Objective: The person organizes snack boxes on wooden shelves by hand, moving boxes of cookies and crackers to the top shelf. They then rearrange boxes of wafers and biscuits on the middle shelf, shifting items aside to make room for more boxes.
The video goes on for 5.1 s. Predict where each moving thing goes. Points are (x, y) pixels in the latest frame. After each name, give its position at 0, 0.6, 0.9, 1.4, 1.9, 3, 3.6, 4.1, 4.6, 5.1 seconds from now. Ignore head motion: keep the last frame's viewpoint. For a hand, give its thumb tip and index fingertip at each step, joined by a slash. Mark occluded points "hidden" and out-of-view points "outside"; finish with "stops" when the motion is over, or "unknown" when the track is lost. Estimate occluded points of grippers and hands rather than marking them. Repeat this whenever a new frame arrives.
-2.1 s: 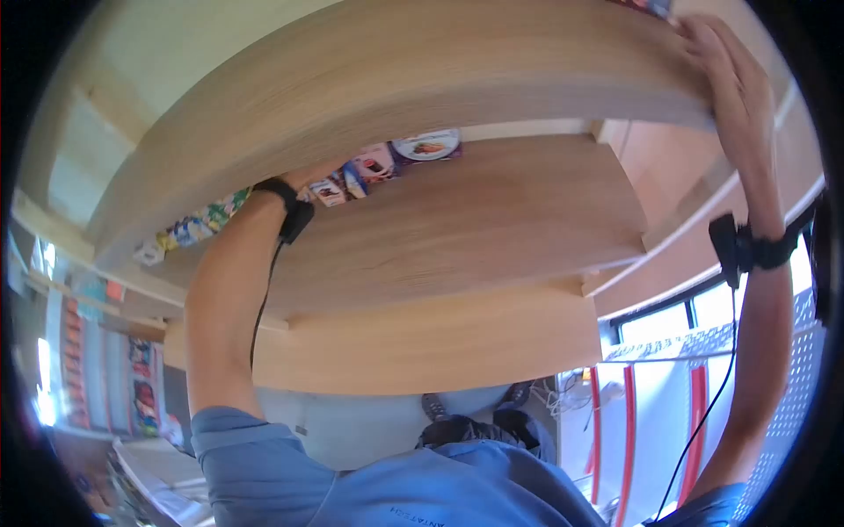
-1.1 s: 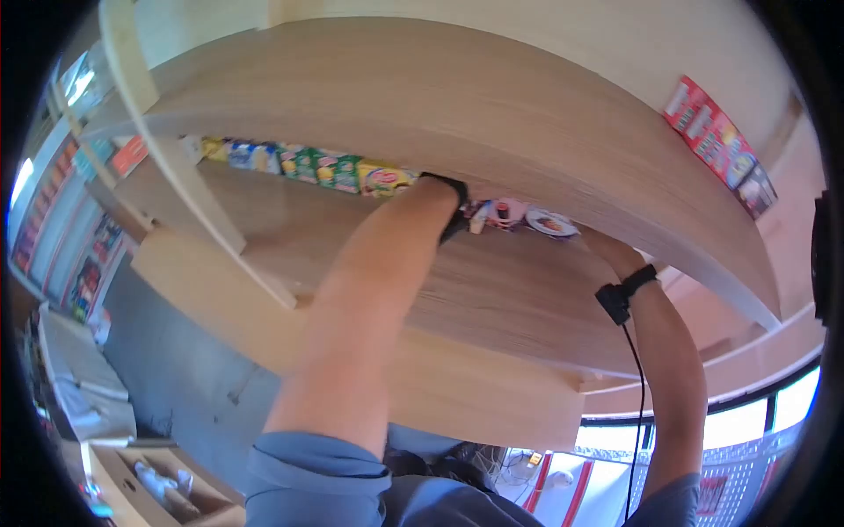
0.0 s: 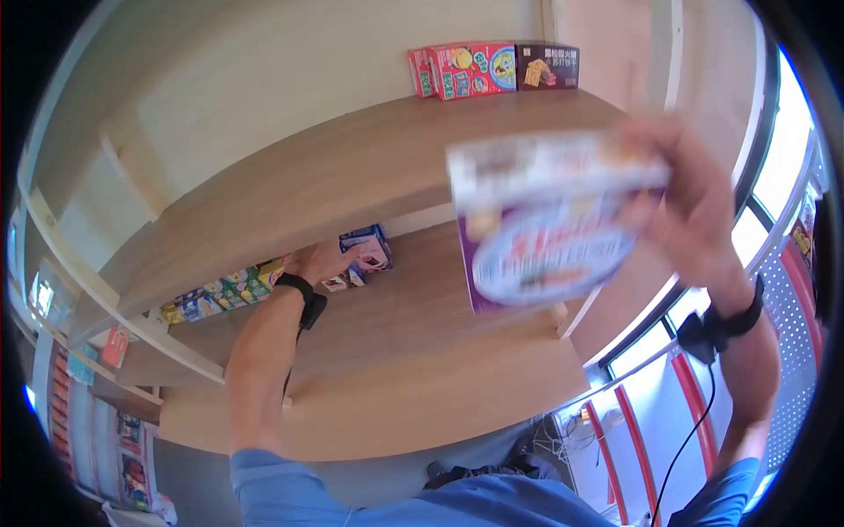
purple Danisa cookie box: (551, 227) (462, 79) (470, 78) (426, 80) (403, 89) (315, 114) (331, 109) (362, 93) stops
bunch of blue and pink Oreo wafer boxes: (356, 257) (401, 388) (237, 256) (268, 126) (269, 126) (276, 127) (270, 133) (276, 132) stops
left hand: (364, 249)/(340, 217) (355, 412)/(345, 324) (149, 282)/(118, 170) (276, 85)/(248, 72) (278, 82)/(255, 71) (282, 83)/(264, 72) (280, 90)/(259, 81) (277, 88)/(259, 85) (281, 83)/(264, 72) (280, 80)/(267, 74)
right hand: (620, 214)/(612, 130) (485, 110)/(508, 27) (495, 109)/(518, 32) (491, 133)/(481, 98) (464, 140)/(431, 103) (349, 160)/(319, 153) (341, 116)/(292, 60) (352, 92)/(325, 58) (351, 96)/(330, 57) (354, 95)/(333, 59)

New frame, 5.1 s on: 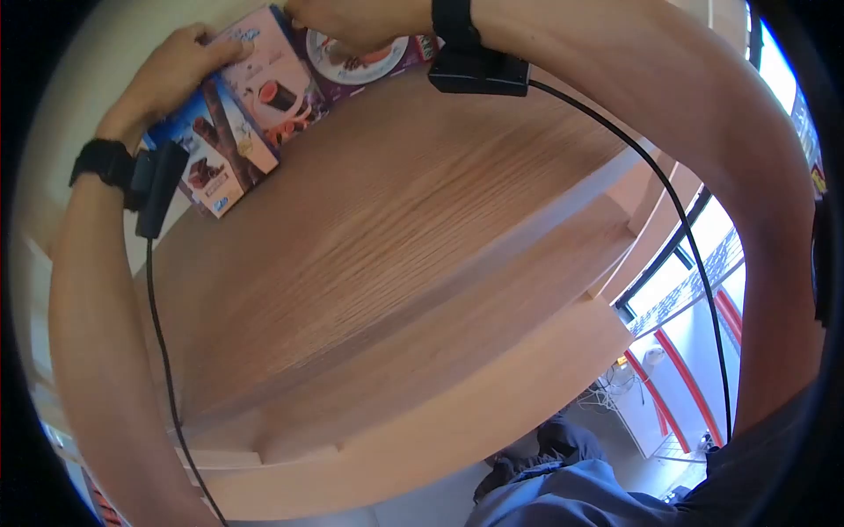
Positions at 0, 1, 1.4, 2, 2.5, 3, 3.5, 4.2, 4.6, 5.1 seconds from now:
left hand: (242, 49)/(219, 53) (238, 50)/(214, 50) (239, 47)/(218, 48) (242, 48)/(213, 43) (244, 44)/(210, 25) (215, 168)/(160, 155) (225, 180)/(168, 162) (188, 429)/(152, 401) (180, 435)/(149, 409) (186, 421)/(155, 406)
right hand: (346, 51)/(311, 12) (548, 15)/outside (562, 14)/outside (494, 93)/(478, 61) (541, 110)/(512, 80) (543, 105)/(518, 75) (544, 106)/(516, 77) (541, 104)/(520, 78) (535, 101)/(523, 77) (532, 93)/(526, 72)

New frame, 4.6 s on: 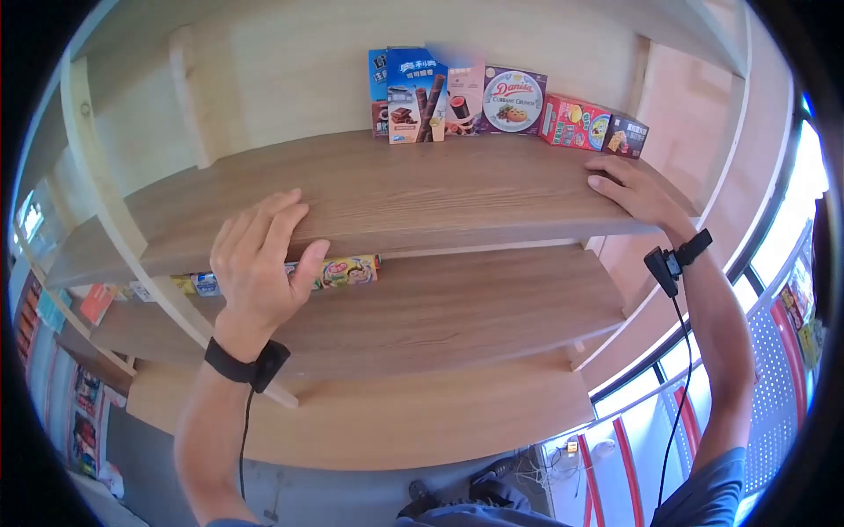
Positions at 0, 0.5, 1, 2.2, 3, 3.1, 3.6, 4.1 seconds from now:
left hand: (319, 238)/(298, 209) (321, 236)/(304, 212) (331, 235)/(309, 208) (319, 259)/(310, 219) (274, 374)/(268, 349) (283, 359)/(272, 331) (301, 256)/(292, 239) unknown
right hand: (595, 180)/(593, 168) (595, 177)/(596, 167) (603, 176)/(605, 166) (605, 176)/(607, 166) (640, 197)/(629, 190) (643, 200)/(631, 191) (638, 203)/(629, 193) (577, 243)/(601, 215)

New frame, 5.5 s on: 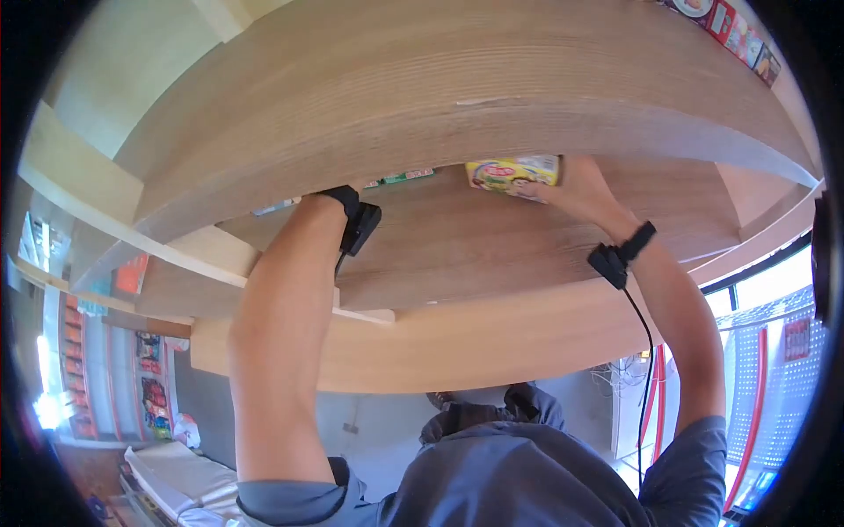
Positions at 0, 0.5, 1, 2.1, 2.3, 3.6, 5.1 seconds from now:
pair of yellow and green biscuit boxes: (514, 175) (597, 196) (601, 194) (600, 195) (599, 193) (602, 193) (592, 194)
bunch of green and red SpongeBob snack boxes: (400, 177) (391, 155) (381, 152) (380, 176) (379, 172) (395, 166) (387, 143)
right hand: (527, 189)/(544, 148) (608, 232)/(631, 185) (606, 233)/(634, 183) (605, 233)/(633, 180) (604, 234)/(633, 181) (608, 232)/(637, 182) (602, 229)/(630, 181)

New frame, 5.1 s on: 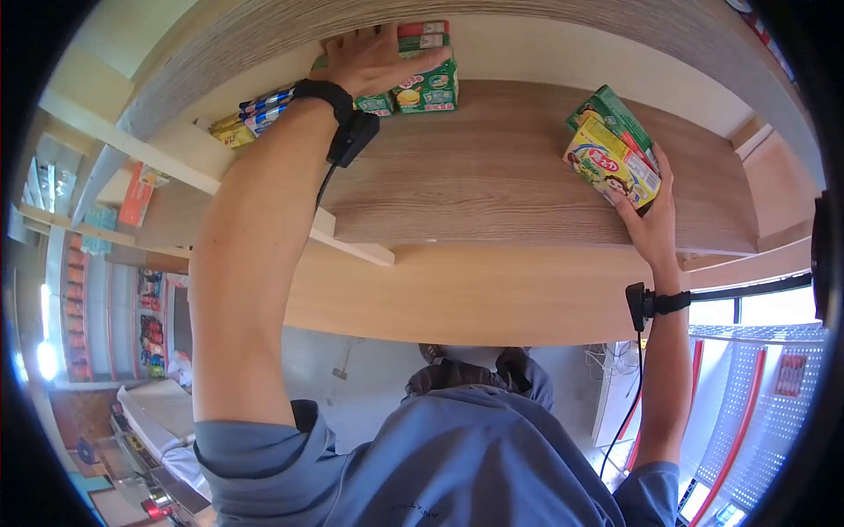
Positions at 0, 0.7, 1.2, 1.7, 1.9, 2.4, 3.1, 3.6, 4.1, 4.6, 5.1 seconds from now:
bunch of green and red SpongeBob snack boxes: (402, 76) (402, 75) (402, 74) (401, 75) (403, 76) (404, 78) (402, 79) (404, 82) (408, 102) (410, 101) (497, 114)
left hand: (441, 64)/(395, 23) (430, 22)/(400, 28) (449, 28)/(412, 27) (446, 60)/(405, 27) (444, 82)/(412, 26) (440, 83)/(403, 17) (438, 86)/(403, 15) (432, 83)/(403, 16) (441, 82)/(427, 48) (450, 91)/(429, 50) (524, 132)/(509, 45)

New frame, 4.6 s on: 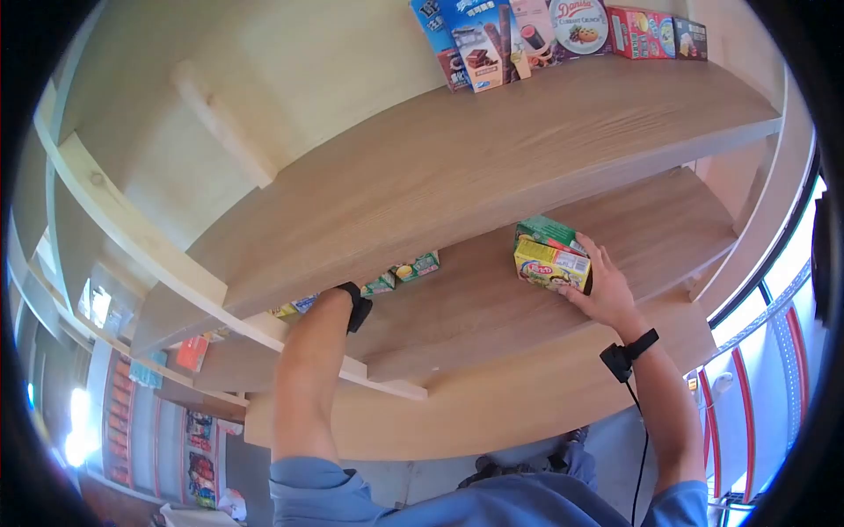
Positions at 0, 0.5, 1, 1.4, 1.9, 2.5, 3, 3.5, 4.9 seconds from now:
pair of yellow and green biscuit boxes: (551, 256) (553, 255) (552, 250) (550, 257) (549, 258) (550, 258) (550, 260) (549, 293) (397, 97)
bunch of green and red SpongeBob snack boxes: (398, 273) (443, 273) (497, 369) (300, 135) (295, 129) (295, 131) (281, 137) stops
left hand: (419, 262)/(401, 232) (456, 282)/(436, 225) (475, 437)/(469, 276) (270, 29)/(289, 38) (316, 111)/(283, 79) (308, 109)/(282, 71) (165, 145)/(148, 126) (177, 173)/(164, 183) (155, 179)/(145, 185)
right hand: (565, 287)/(582, 233) (565, 288)/(582, 233) (565, 291)/(582, 235) (565, 290)/(581, 235) (564, 290)/(582, 234) (564, 289)/(583, 232) (562, 291)/(580, 239) (575, 318)/(577, 270) (433, 102)/(397, 43)

